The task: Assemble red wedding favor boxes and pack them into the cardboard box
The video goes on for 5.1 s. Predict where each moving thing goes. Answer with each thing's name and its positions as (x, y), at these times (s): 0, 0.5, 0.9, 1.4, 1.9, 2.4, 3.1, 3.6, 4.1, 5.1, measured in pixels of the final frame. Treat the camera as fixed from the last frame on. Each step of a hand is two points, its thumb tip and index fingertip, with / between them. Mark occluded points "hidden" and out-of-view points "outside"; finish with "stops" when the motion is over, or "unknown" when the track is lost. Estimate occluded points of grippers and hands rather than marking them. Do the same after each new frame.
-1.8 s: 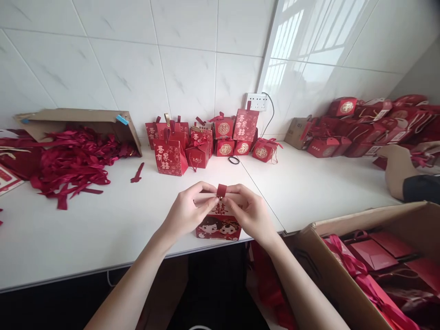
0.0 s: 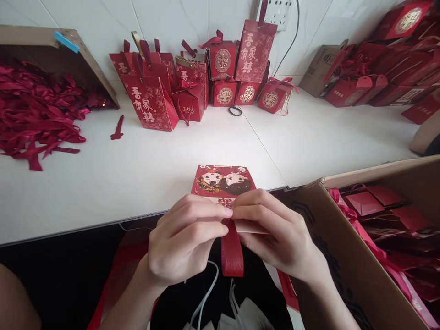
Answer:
red favor box with cartoon couple: (223, 191) (223, 191) (223, 191) (223, 190) (224, 192) (222, 193) (224, 192) (223, 189) (222, 193) (215, 179)
left hand: (221, 223)/(230, 234) (219, 224)/(227, 234) (220, 224)/(230, 235) (221, 225)/(230, 235) (220, 223)/(230, 232) (220, 226)/(228, 239) (232, 229)/(236, 231) (230, 159)/(227, 157) (232, 154)/(237, 156) (199, 150)/(196, 131)
right hand: (237, 232)/(228, 221) (236, 235)/(226, 221) (235, 239)/(231, 226) (237, 237)/(231, 225) (236, 231)/(234, 222) (239, 237)/(231, 230) (247, 225)/(237, 228) (229, 161)/(230, 159) (233, 165)/(230, 164) (233, 167)/(229, 169)

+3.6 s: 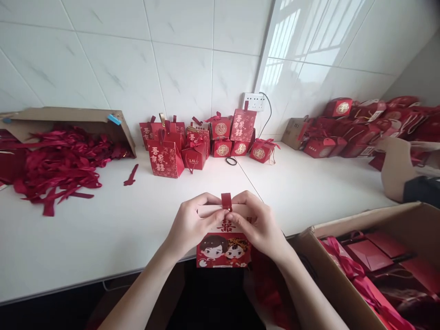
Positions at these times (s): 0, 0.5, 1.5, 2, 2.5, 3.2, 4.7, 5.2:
red favor box with cartoon couple: (223, 238) (223, 243) (217, 227) (216, 238) (217, 238) (217, 236) (262, 240) (247, 239)
left hand: (229, 210)/(226, 208) (230, 208)/(234, 208) (206, 205)/(205, 193) (216, 200)/(218, 197) (212, 212)/(224, 191) (214, 209)/(214, 185) (259, 276)/(236, 219) (258, 270)/(228, 217)

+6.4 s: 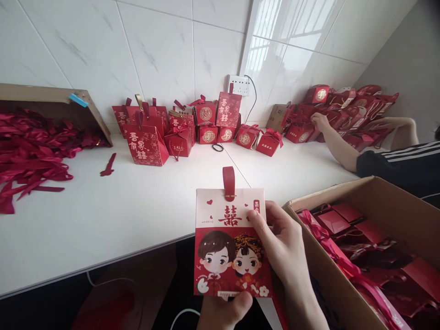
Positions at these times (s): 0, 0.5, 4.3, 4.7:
red favor box with cartoon couple: (232, 244) (249, 245) (273, 174) (247, 141)
right hand: (249, 210)/(245, 211) (265, 202)/(250, 201) unknown

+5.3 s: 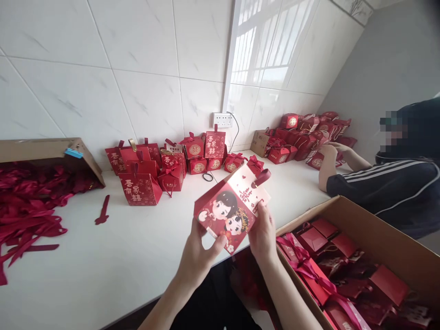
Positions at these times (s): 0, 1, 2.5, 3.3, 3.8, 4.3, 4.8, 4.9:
red favor box with cartoon couple: (232, 209) (259, 242) (397, 312) hidden hidden hidden hidden hidden
tapered red favor box with gold characters: (140, 189) (140, 189) (140, 189) (140, 189) (140, 189) (140, 189) (142, 190) (147, 196)
left hand: (228, 232)/(215, 207) (260, 277)/(246, 240) (378, 328)/(347, 278) (313, 313)/(323, 300) (315, 315)/(325, 300) (195, 203)/(190, 190) (138, 178)/(125, 172) (142, 187)/(137, 184)

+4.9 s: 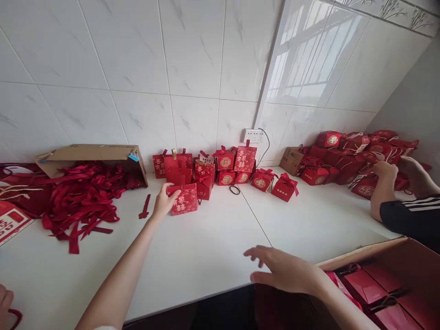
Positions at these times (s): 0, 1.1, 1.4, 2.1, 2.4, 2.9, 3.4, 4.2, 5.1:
tapered red favor box with gold characters: (183, 199) (210, 228) (210, 227) (222, 221) (229, 224) (241, 235) (277, 241) (313, 248) (237, 131)
left hand: (180, 190)/(176, 187) (208, 209)/(214, 208) (209, 215)/(214, 205) (209, 233)/(195, 206) (229, 246)/(206, 212) (224, 230)/(222, 227) (246, 240)/(260, 239) (280, 250)/(282, 240) (231, 233)/(238, 229)
right hand: (253, 273)/(244, 255) (216, 215)/(213, 218) (216, 216)/(212, 218) (240, 206)/(239, 210) (253, 213)/(251, 217) (268, 225)/(248, 222) (300, 250)/(297, 230) (352, 271)/(337, 247) (235, 142)/(245, 137)

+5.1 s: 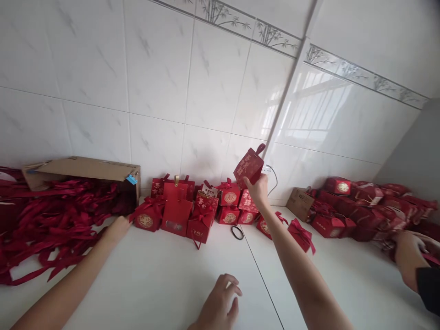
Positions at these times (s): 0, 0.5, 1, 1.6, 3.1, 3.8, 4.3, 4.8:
tapered red favor box with gold characters: (249, 168) (235, 172) stops
red favor box with ribbon bow and cord handles: (199, 225) (199, 225) (205, 233) (205, 310) (219, 329) (219, 329) (220, 329) outside
left hand: (231, 303)/(242, 299) (235, 310)/(244, 303) (232, 299)/(241, 299) (194, 288)/(195, 273) (203, 310)/outside (202, 305)/outside (201, 310)/(192, 329) outside
right hand: (246, 178)/(257, 175) (224, 179)/(238, 172) (204, 247)/(205, 230) (244, 298)/(243, 282) (237, 312)/outside (240, 306)/outside (245, 329)/(242, 307) outside/(281, 312)

